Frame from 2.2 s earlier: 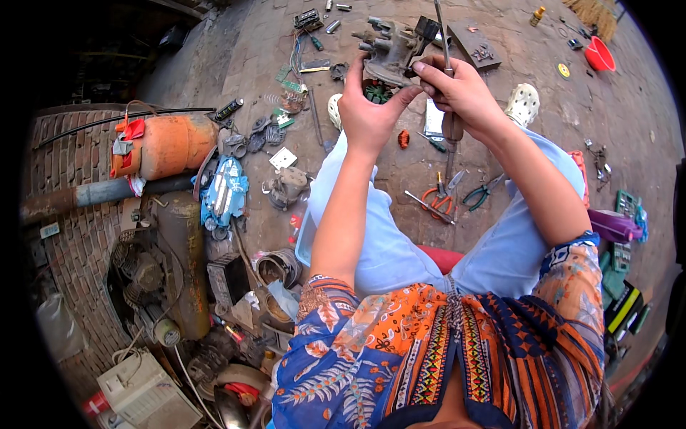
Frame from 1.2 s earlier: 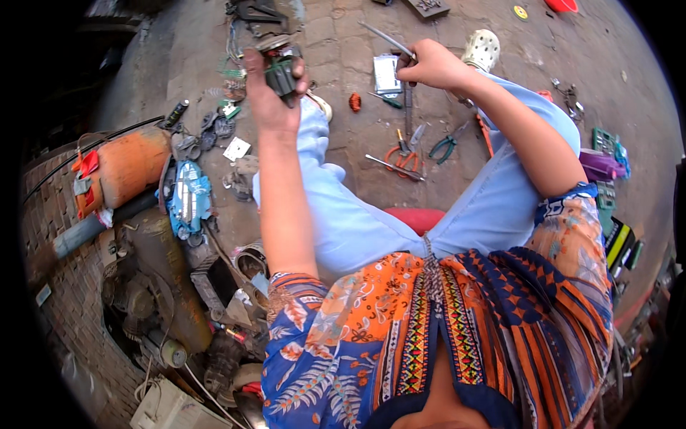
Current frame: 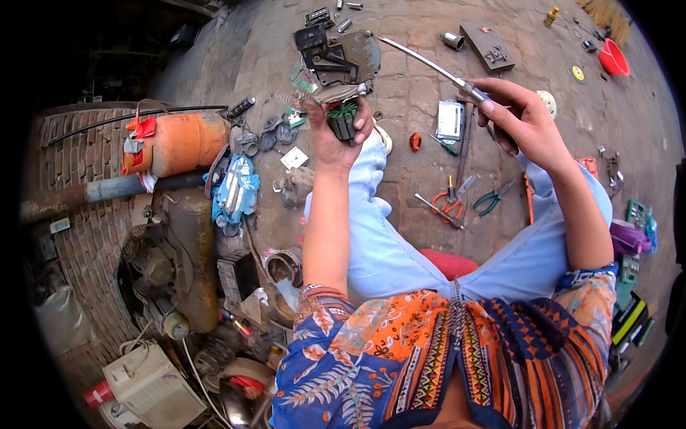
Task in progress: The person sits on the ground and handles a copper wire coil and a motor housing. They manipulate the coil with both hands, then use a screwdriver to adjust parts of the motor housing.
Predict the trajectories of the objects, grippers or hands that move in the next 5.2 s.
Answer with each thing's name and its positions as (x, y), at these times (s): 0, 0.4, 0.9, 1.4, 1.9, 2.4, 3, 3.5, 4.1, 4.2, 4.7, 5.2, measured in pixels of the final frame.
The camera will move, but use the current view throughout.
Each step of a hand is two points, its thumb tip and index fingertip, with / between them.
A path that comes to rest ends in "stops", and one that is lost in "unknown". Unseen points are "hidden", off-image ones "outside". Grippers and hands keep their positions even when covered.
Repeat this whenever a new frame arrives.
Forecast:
gray metal motor housing with rotor: (341, 73) (349, 72) (352, 74) (353, 75) (359, 83) (359, 85) (357, 81) (357, 93) (367, 86) (371, 87) (357, 97) (359, 107)
long dark-handled screwdriver: (463, 86) (466, 84) (467, 86) (466, 85) (467, 100) (458, 97) (458, 95) (456, 117) (456, 100) (454, 100) (451, 107) (449, 124)
left hand: (297, 104)/(356, 85) (311, 103)/(364, 88) (316, 106)/(364, 96) (317, 106)/(366, 98) (346, 126)/(353, 91) (346, 121)/(353, 99) (337, 112)/(357, 102) (345, 129)/(356, 98) (357, 114)/(359, 87) (373, 114)/(365, 89) (355, 111)/(359, 100) (359, 129)/(360, 113)
right hand: (483, 104)/(469, 87) (484, 100)/(470, 87) (484, 101)/(471, 89) (484, 100)/(472, 87) (486, 101)/(462, 124) (468, 114)/(466, 102) (465, 104)/(457, 122) (462, 116)/(461, 151) (468, 116)/(459, 115) (465, 118)/(455, 111) (471, 112)/(459, 121) (461, 127)/(453, 136)

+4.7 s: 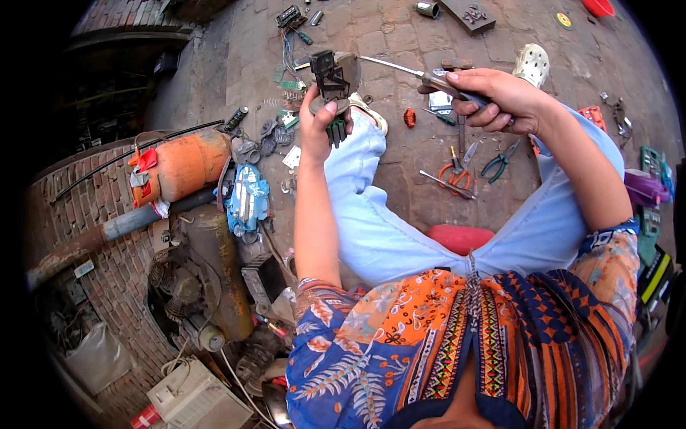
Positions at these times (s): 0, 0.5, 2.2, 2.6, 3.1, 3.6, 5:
gray metal motor housing with rotor: (333, 88) (339, 98) (339, 77) (343, 81) (338, 75) (374, 81) (311, 76)
long dark-handled screwdriver: (428, 78) (432, 96) (430, 63) (436, 58) (446, 27) (431, 46) (403, 42)
left hand: (333, 103)/(337, 91) (341, 120)/(343, 103) (342, 92)/(337, 80) (353, 102)/(336, 82) (344, 96)/(341, 79) (385, 119)/(363, 75) (305, 94)/(318, 78)
right hand: (449, 79)/(440, 91) (444, 96)/(439, 108) (433, 76)/(447, 66) (445, 66)/(446, 56) (435, 45)/(444, 47) (399, 37)/(406, 54) (434, 53)/(427, 45)

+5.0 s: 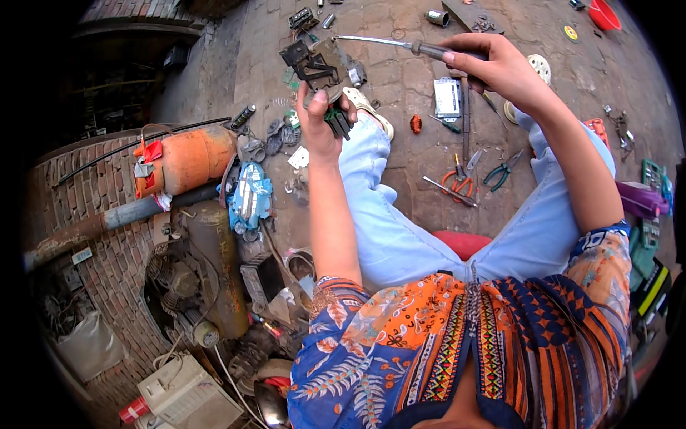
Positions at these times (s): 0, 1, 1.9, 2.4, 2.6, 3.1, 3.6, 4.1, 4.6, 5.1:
gray metal motor housing with rotor: (325, 75) (320, 80) (324, 77) (327, 76) (328, 75) (334, 72) (336, 69) (388, 72) (388, 74) (381, 65)
long dark-handled screwdriver: (416, 47) (414, 54) (416, 52) (422, 50) (425, 48) (433, 47) (445, 33) (450, 46) (448, 47) (444, 35)
left hand: (318, 93)/(331, 78) (330, 102)/(321, 82) (334, 96)/(321, 77) (338, 94)/(324, 75) (339, 94)/(328, 75) (345, 92)/(335, 75) (343, 81)/(345, 76) (400, 101)/(381, 68) (401, 103)/(380, 69) (385, 85)/(375, 70)
right hand: (446, 59)/(439, 52) (439, 65)/(452, 61) (438, 67)/(454, 54) (440, 59)/(454, 51) (445, 59)/(454, 40) (447, 56)/(457, 37) (446, 42)/(457, 30) (420, 31)/(417, 51) (417, 40)/(417, 50) (427, 56)/(436, 52)

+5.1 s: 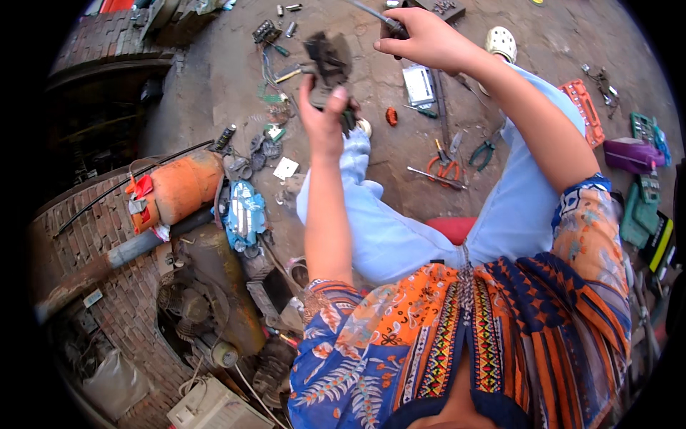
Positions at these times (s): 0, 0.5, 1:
gray metal motor housing with rotor: (332, 69) (301, 78) (293, 84)
long dark-handled screwdriver: (391, 24) (434, 59) (382, 34)
left hand: (338, 88)/(329, 74) (287, 90)/(314, 86) (271, 97)/(307, 88)
right hand: (377, 49)/(387, 42) (442, 76)/(434, 64) (404, 42)/(387, 29)

